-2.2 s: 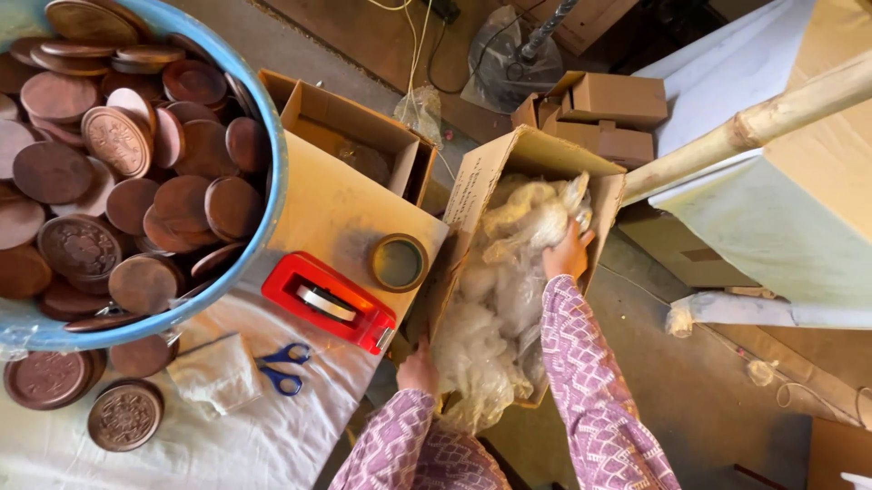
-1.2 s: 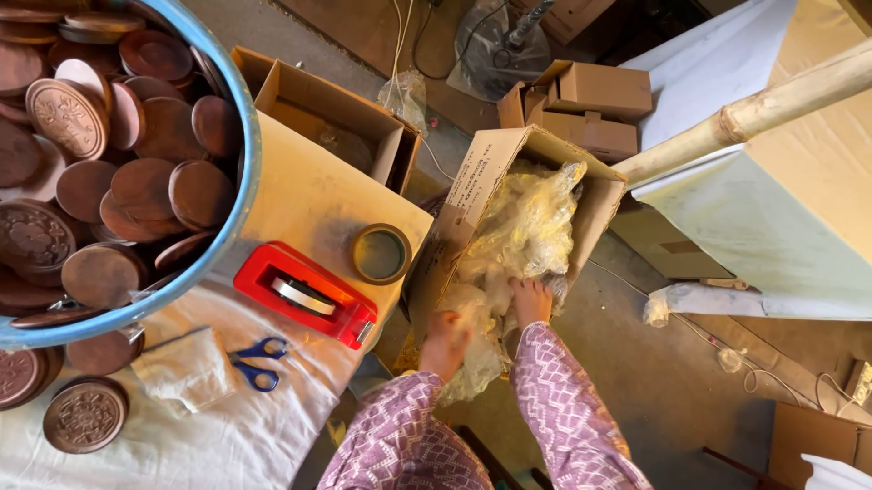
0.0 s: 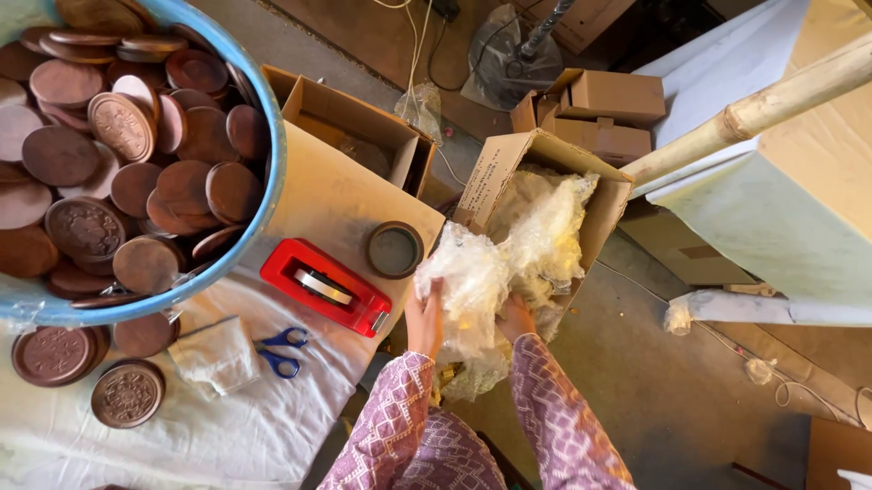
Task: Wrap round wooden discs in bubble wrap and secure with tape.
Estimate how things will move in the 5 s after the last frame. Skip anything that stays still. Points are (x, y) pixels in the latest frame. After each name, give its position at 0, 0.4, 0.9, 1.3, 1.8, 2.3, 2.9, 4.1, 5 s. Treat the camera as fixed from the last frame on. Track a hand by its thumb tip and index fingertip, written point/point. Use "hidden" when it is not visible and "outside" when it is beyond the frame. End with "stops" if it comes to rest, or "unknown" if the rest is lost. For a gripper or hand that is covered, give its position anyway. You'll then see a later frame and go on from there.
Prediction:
large open cardboard box of bubble wrap: (531, 248) (536, 241) (537, 238) (533, 240) (533, 233) (534, 228) (518, 240) stops
crumpled bunch of bubble wrap: (466, 286) (440, 276) (415, 320) (420, 319) (412, 324) (418, 330) (377, 336) (348, 348) outside
left hand: (436, 278)/(437, 270) (402, 274)/(414, 271) (376, 323)/(388, 315) (381, 325)/(389, 316) (374, 330)/(383, 321) (376, 336)/(382, 325) (334, 344)/(347, 333) (300, 361)/(313, 338) outside
right hand: (497, 315)/(503, 302) (480, 337)/(475, 320) (471, 327)/(477, 303) (463, 359)/(474, 332) (467, 343)/(472, 327) (454, 348)/(465, 326) (488, 286)/(533, 254) (468, 276)/(471, 267) (171, 442)/(175, 415)

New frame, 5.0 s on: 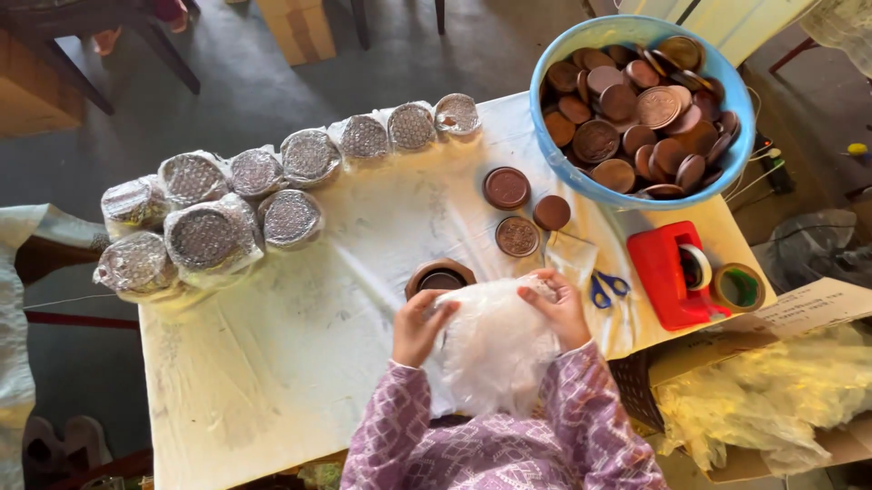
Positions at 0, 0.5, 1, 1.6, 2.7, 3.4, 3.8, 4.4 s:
crumpled bunch of bubble wrap: (496, 340) (472, 332) (540, 300) (505, 280) (509, 284) (526, 296) (467, 317) (544, 362)
left hand: (455, 304)/(449, 293) (441, 287)/(436, 287) (384, 290)/(373, 289) (411, 283)/(402, 272) (381, 297)/(393, 296) (327, 268)/(343, 246) (435, 307)/(440, 280) (532, 381)/(522, 339)
right hand: (522, 289)/(528, 278) (483, 326)/(491, 288) (544, 301)/(535, 278) (567, 265)/(543, 260) (524, 289)/(522, 275) (554, 295)/(561, 268) (507, 317)/(503, 307) (550, 372)/(554, 347)

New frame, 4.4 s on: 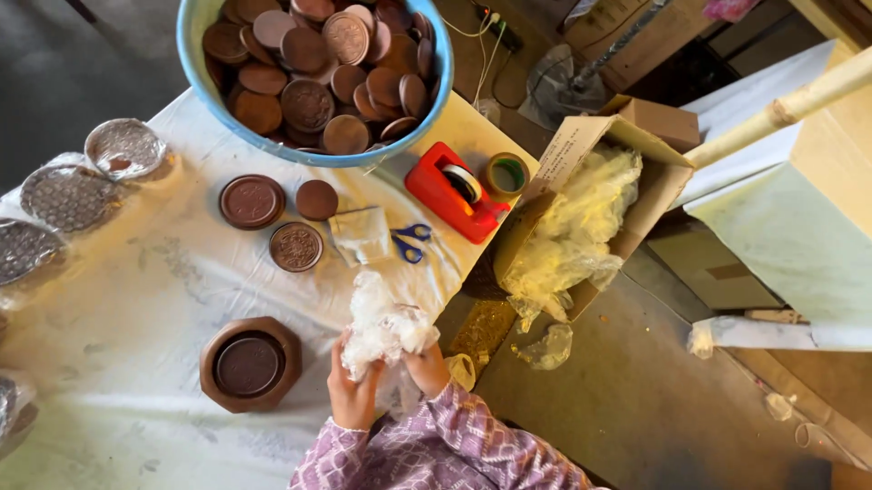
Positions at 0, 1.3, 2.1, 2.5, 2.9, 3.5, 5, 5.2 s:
large open cardboard box of bubble wrap: (593, 218) (590, 193) (591, 189) (608, 187) (582, 222) (605, 191) (605, 205) (605, 205)
clear bubble wrap sheet: hidden hidden hidden hidden hidden hidden (604, 219) (601, 244)
left hand: (382, 361)/(353, 329) (437, 336)/(434, 327) (426, 333)/(426, 324) (408, 358)/(409, 346) (398, 356)/(401, 345) (386, 367)/(389, 357) (262, 401)/(260, 396) (316, 371)/(312, 364)
right hand: (395, 338)/(390, 311) (518, 246)/(524, 238) (480, 267)/(494, 255) (479, 267)/(491, 258) (478, 295)/(488, 291) (505, 281)/(533, 258) (639, 226)/(632, 221) (636, 234)/(622, 216)

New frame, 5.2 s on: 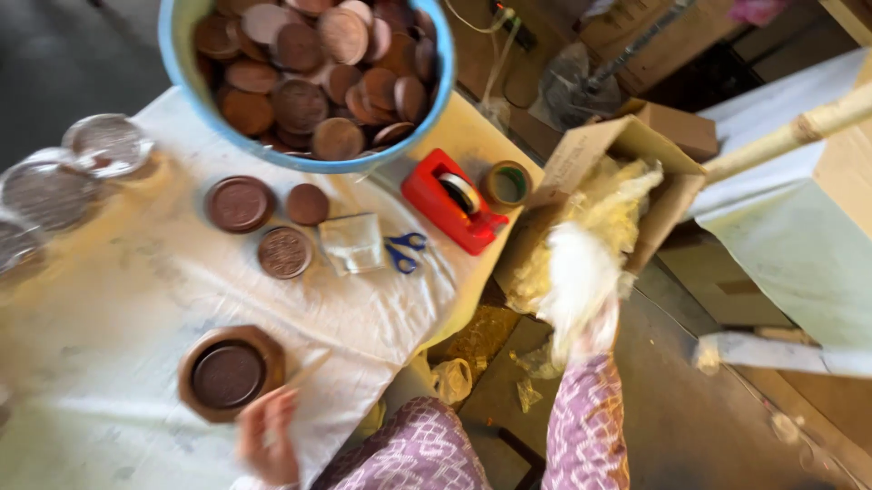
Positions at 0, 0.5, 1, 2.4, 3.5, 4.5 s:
clear bubble wrap sheet: (580, 283) (292, 358) (211, 385) (267, 384) (232, 408) (252, 418)
left hand: (279, 400)/(276, 392) (275, 379)/(259, 389) (102, 462)/(128, 454) (226, 397)/(209, 388) (189, 404)/(171, 387) (205, 409)/(129, 380)
right hand: (615, 277)/(603, 256) (386, 332)/(323, 322) (336, 325)/(323, 311) (266, 351)/(267, 341) (279, 321)/(250, 324) (252, 386)/(254, 373)

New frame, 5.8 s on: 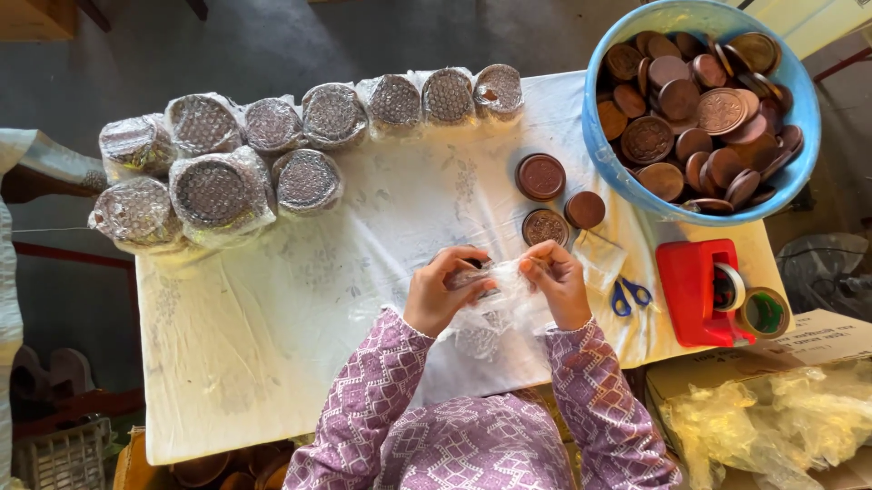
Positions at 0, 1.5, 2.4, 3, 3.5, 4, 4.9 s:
clear bubble wrap sheet: (496, 308) (486, 287) (476, 264) (442, 274) (445, 276) (451, 281) (456, 286)
small bubble wrap scrap: hidden (401, 324) (227, 315) (482, 291) (604, 309) (699, 403) (708, 415)
left hand: (490, 286)/(482, 255) (401, 259)/(378, 228) (206, 333)/(194, 321) (444, 268)/(446, 262) (453, 282)/(451, 263) (453, 285)/(451, 269) (465, 297)/(462, 277)
right hand: (525, 264)/(528, 262) (562, 229)/(558, 229) (554, 207)/(553, 210) (500, 251)/(503, 234) (632, 338)/(632, 318) (663, 382)/(683, 388) (632, 341)/(650, 337)

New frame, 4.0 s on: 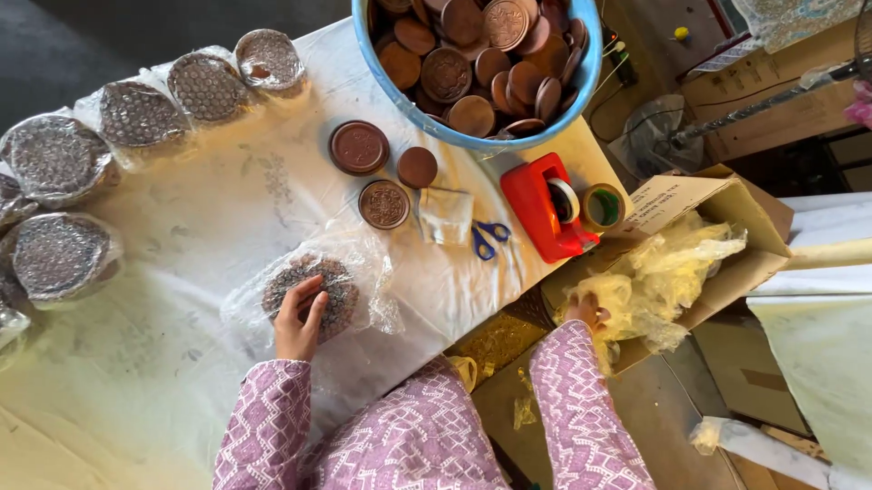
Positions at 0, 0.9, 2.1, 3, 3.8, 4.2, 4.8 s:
clear bubble wrap sheet: (320, 293) (326, 296) (326, 281) (333, 275) (331, 282) (325, 283) (314, 276)
small bubble wrap scrap: (604, 299) (600, 324) hidden hidden hidden hidden hidden
left hand: (324, 296)/(316, 279) (341, 304)/(329, 285) (282, 247)/(263, 237) (281, 266)/(274, 262) (297, 334)/(228, 342) (346, 321)/(312, 284) (331, 319)/(340, 314)
right hand: (570, 293)/(588, 291) (520, 280)/(536, 269) (335, 247)/(333, 216) (357, 228)/(367, 223) (354, 239)/(386, 190) (384, 284)/(418, 262) (366, 239)/(367, 218)

